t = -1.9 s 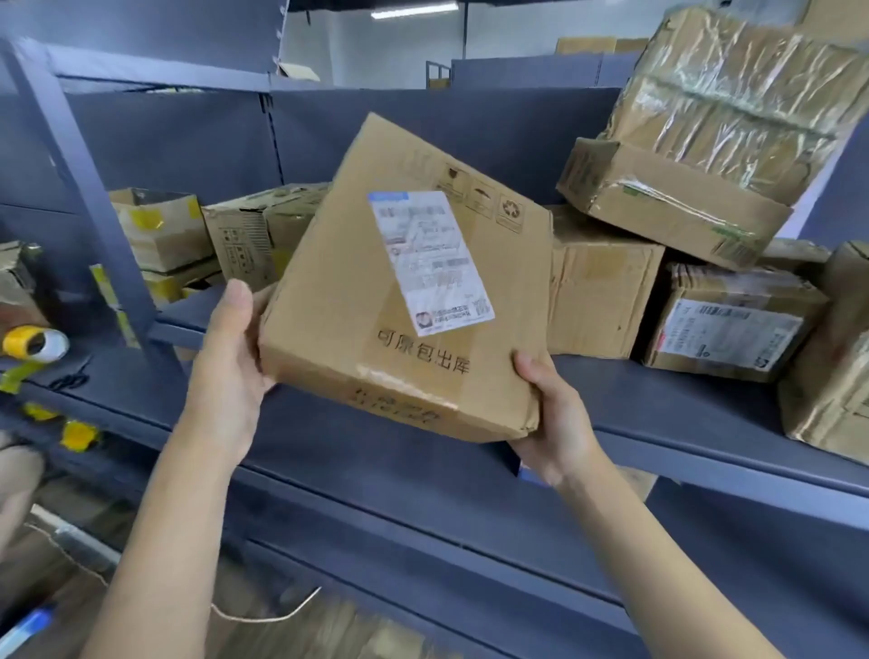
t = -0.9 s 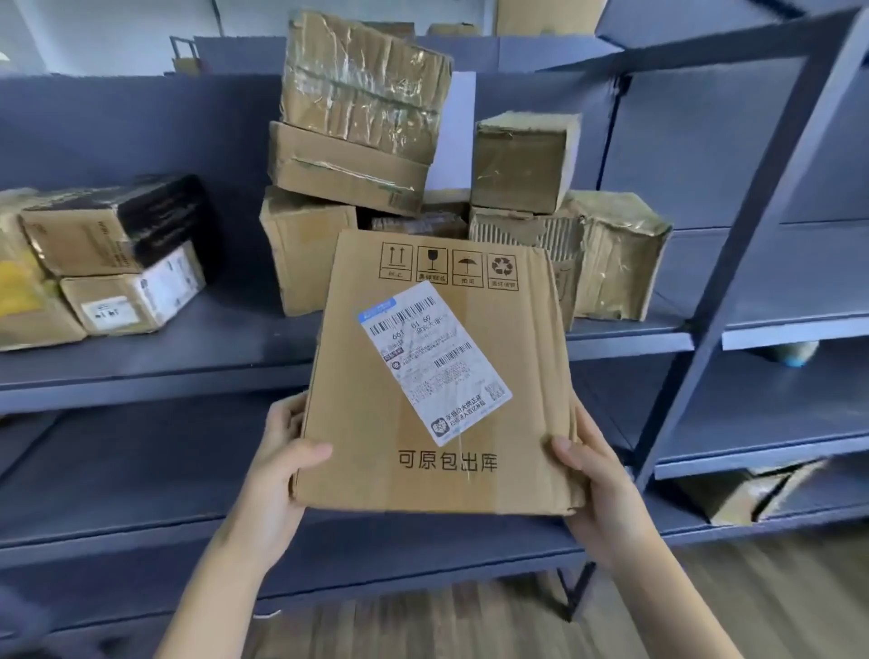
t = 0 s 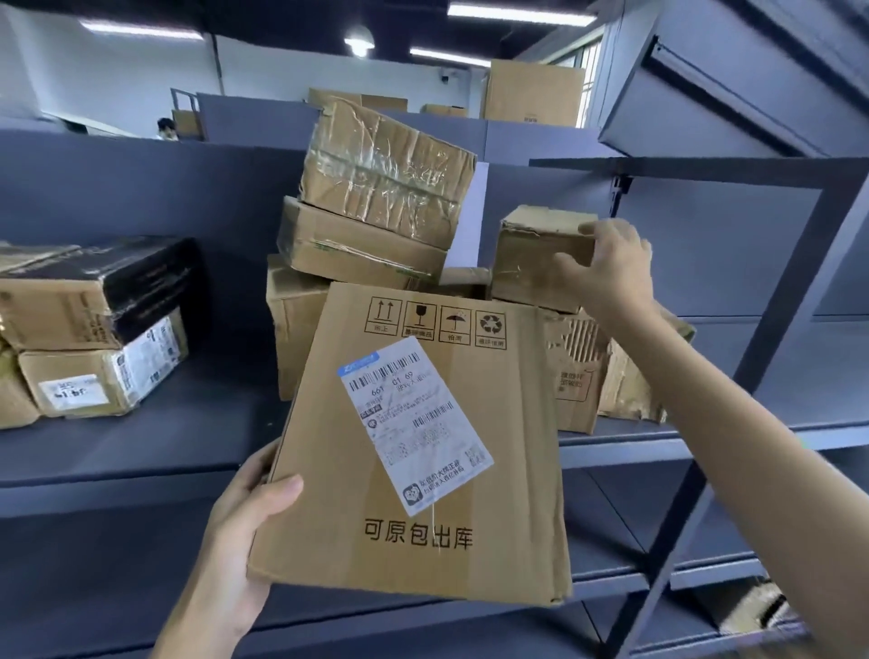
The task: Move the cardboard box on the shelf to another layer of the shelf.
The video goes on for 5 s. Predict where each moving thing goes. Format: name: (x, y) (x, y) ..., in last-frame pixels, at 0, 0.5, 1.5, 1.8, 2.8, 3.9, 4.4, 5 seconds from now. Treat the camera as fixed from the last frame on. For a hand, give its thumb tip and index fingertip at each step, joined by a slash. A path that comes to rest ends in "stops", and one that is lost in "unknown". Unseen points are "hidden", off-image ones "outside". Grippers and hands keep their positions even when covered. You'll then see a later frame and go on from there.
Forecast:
flat square cardboard box with black printed text: (418, 442) (404, 438) outside outside outside outside outside outside
small oblong cardboard box: (543, 258) (557, 245) outside outside outside outside outside outside
left hand: (298, 490)/(311, 437) (288, 475)/(307, 438) outside/(728, 605) outside outside outside (848, 329)/outside outside
right hand: (559, 249)/(583, 223) (552, 253)/(580, 223) outside unknown

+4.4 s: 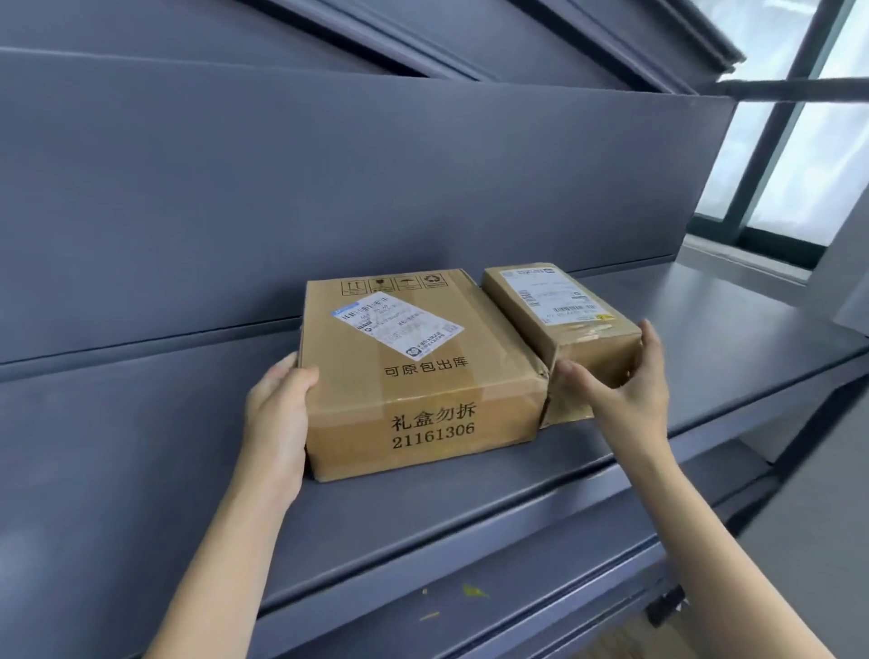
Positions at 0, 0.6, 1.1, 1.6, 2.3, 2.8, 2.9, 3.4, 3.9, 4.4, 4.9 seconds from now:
flat square cardboard box with black printed text: (418, 370) (449, 348) (440, 348) (417, 337) (419, 335) (420, 334) (421, 333) (420, 332) (420, 334) (435, 335) (430, 338)
small oblong cardboard box: (563, 337) (528, 312) (519, 311) (521, 303) (534, 283) (524, 305) (523, 305) (495, 300) (490, 297) (492, 291) (502, 281)
left hand: (314, 372)/(334, 354) (412, 423)/(346, 332) (390, 404)/(337, 338) (423, 403)/(388, 344) (427, 392)/(388, 341) (427, 392)/(386, 342) (427, 391)/(386, 343) (426, 390)/(387, 341) (426, 393)/(387, 342) (417, 365)/(340, 332) (427, 380)/(319, 318)
right hand: (556, 362)/(632, 315) (547, 341)/(564, 316) (552, 333)/(559, 308) (569, 321)/(586, 285) (533, 322)/(592, 247) (536, 368)/(536, 291) (530, 347)/(550, 274) (521, 321)/(537, 275) (515, 319)/(531, 272) (507, 328)/(506, 295) (489, 371)/(479, 298)

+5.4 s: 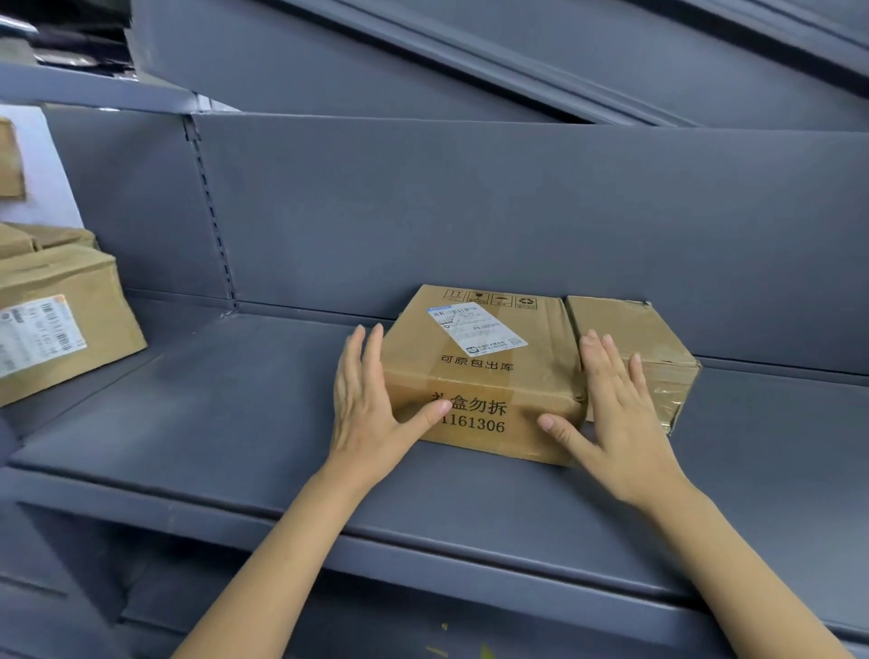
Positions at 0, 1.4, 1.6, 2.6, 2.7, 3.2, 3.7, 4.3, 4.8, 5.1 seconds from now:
flat square cardboard box with black printed text: (483, 370) hidden hidden (392, 354) stops
crumpled taped cardboard box with white label: (61, 323) (61, 323) (61, 323) (83, 335) (78, 336) (1, 359) outside outside outside hidden
left hand: (450, 402)/(378, 318) outside outside outside outside outside outside outside outside unknown
right hand: (540, 412)/(577, 333) outside outside outside/(1, 340) outside outside outside outside unknown

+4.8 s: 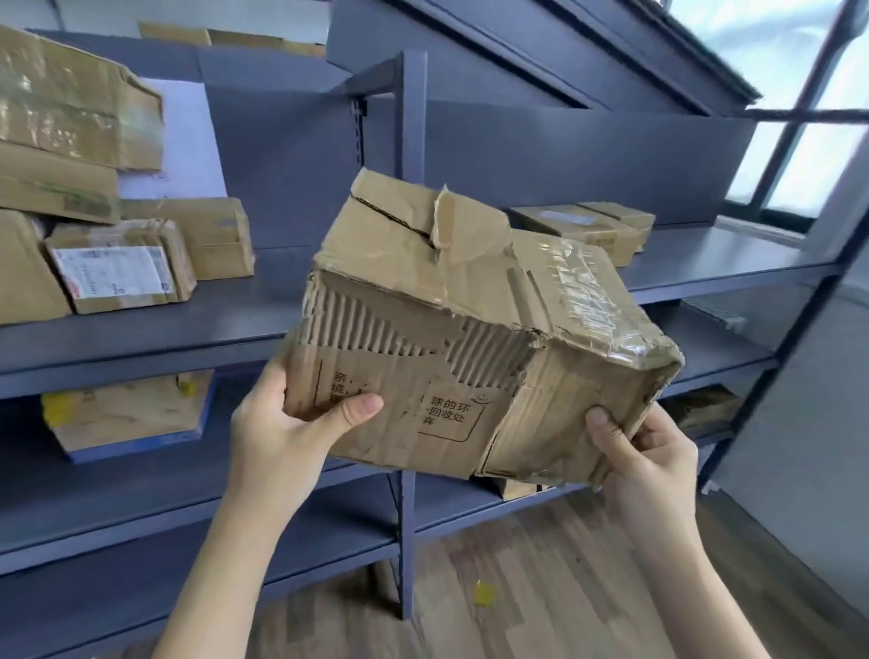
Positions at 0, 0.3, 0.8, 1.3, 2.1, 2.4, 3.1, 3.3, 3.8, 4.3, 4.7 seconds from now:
torn cardboard box with exposed corrugation: (414, 326) (557, 374) (663, 315) (646, 205) (627, 191) (635, 179) (606, 183) (599, 187) (580, 182) (573, 179) (571, 182)
crumpled taped cardboard box with white label: (577, 360) (726, 428) (815, 367) (786, 232) (706, 258) stops
left hand: (385, 404)/(338, 351) (554, 429)/(504, 375) (638, 326)/(616, 314) (618, 218)/(621, 211) (613, 212)/(620, 199) (596, 206)/(601, 200) (599, 195)/(574, 157) (589, 203)/(561, 153) (575, 206)/(577, 144) (567, 197)/(574, 137) (541, 213)/(541, 203)
right hand: (585, 408)/(589, 416) (796, 491)/(746, 461) outside/(831, 374) (787, 239)/(786, 224) (723, 237)/(711, 223) (712, 188)/(706, 159) (638, 195)/(643, 174) (629, 205)/(653, 166) (604, 188)/(616, 140) (596, 187)/(611, 137) (600, 200)/(600, 201)

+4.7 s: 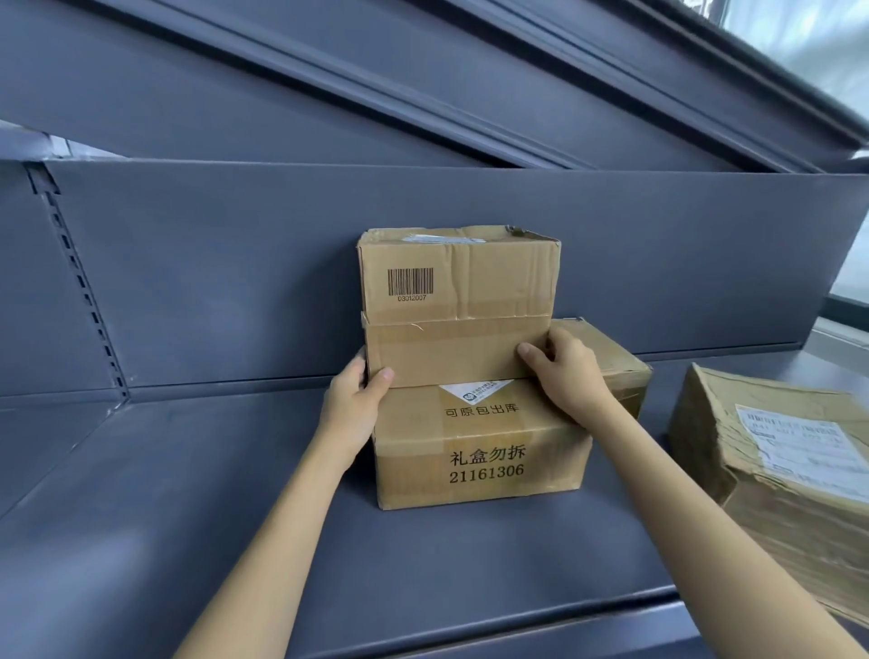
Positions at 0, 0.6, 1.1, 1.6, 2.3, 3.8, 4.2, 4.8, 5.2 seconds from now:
crumpled taped cardboard box with white label: (781, 476) (781, 476) (781, 476) (800, 464) (763, 389) (729, 410) (669, 378) (662, 372) (664, 368)
left hand: (388, 369)/(393, 347) (400, 355)/(334, 292) (671, 430)/(667, 349) outside/(810, 410) (839, 457)/(779, 371) (726, 453)/(734, 420) (658, 428)/(652, 378) (638, 424)/(629, 349) (639, 418)/(621, 356)
right hand: (521, 343)/(529, 342) (563, 328)/(610, 288) (834, 421)/outside outside outside (807, 458)/(822, 384) (731, 424)/(730, 374) (701, 411)/(707, 363) (706, 408)/(703, 364)

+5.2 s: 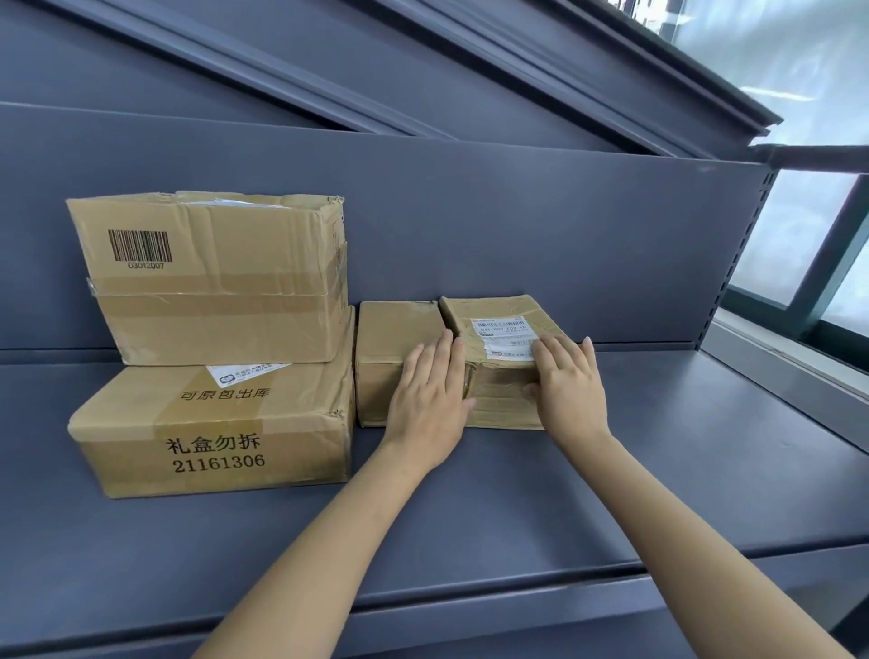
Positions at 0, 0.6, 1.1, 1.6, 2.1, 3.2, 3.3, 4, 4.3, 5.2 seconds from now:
crumpled taped cardboard box with white label: (505, 360) (502, 362) (526, 364) (526, 364) hidden hidden hidden hidden hidden hidden
left hand: (462, 411)/(445, 345) (428, 368)/(458, 332) (379, 364)/(392, 305) (235, 448)/(209, 369) unknown
right hand: (543, 405)/(542, 358) (516, 385)/(522, 325) (426, 386)/(445, 309) (308, 442)/(315, 350) outside unknown

